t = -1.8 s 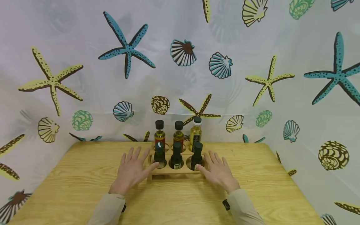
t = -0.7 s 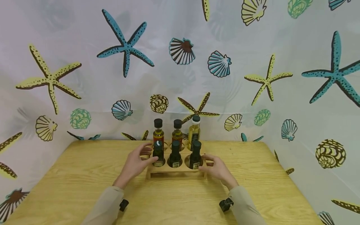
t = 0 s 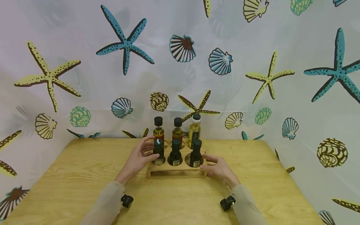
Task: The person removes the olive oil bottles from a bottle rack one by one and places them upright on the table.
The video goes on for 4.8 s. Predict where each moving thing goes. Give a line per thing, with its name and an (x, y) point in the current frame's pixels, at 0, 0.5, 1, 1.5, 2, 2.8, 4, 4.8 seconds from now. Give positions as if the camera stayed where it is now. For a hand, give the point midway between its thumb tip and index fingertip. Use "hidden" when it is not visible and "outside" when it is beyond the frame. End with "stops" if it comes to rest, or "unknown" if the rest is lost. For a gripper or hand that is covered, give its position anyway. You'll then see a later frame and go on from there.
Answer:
dark green olive oil bottle with white-marked cap: (159, 153) (159, 153) (159, 153) (158, 154) (159, 154) (159, 153) (158, 149) (148, 147)
left hand: (150, 142) (152, 143) (153, 146) (153, 146) (153, 146) (153, 146) (151, 137) (143, 137)

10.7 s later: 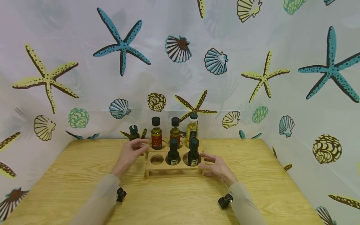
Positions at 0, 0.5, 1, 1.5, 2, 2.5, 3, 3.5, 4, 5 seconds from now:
dark olive oil bottle with black cap: (173, 153) (173, 153) (173, 153) (173, 153) (173, 153) (174, 153) (173, 152) (173, 153) (173, 152) (169, 145)
left hand: (143, 140) (152, 142) (159, 143) (163, 143) (165, 141) (167, 145) (168, 148) (168, 148) (167, 147) (162, 137)

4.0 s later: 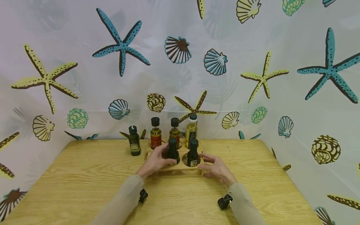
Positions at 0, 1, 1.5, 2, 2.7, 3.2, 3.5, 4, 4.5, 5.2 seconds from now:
dark olive oil bottle with black cap: (173, 153) (168, 145) (162, 145) (154, 145) (146, 147) (139, 148) (135, 149) (129, 152) (124, 153) (121, 151)
left hand: (167, 147) (161, 137) (154, 138) (147, 138) (139, 139) (135, 141) (133, 142) (126, 143) (121, 143) (118, 142)

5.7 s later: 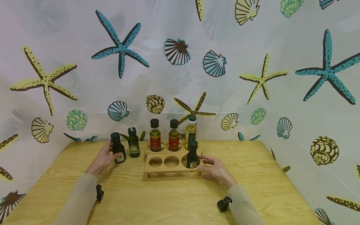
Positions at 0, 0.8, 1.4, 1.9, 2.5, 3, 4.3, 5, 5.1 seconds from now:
left hand: (117, 141) (116, 140) (117, 139) (116, 139) (113, 139) (117, 139) (143, 146) (153, 146) (155, 146)

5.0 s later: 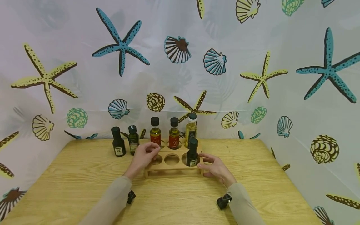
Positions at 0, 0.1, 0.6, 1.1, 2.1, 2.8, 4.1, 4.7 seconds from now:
dark olive oil bottle with black cap: (192, 154) (192, 154) (192, 154) (192, 154) (192, 154) (192, 153) (191, 150) (184, 147)
left hand: (153, 145) (155, 145) (164, 148) (171, 147) (180, 146) (184, 147) (182, 143) (174, 139)

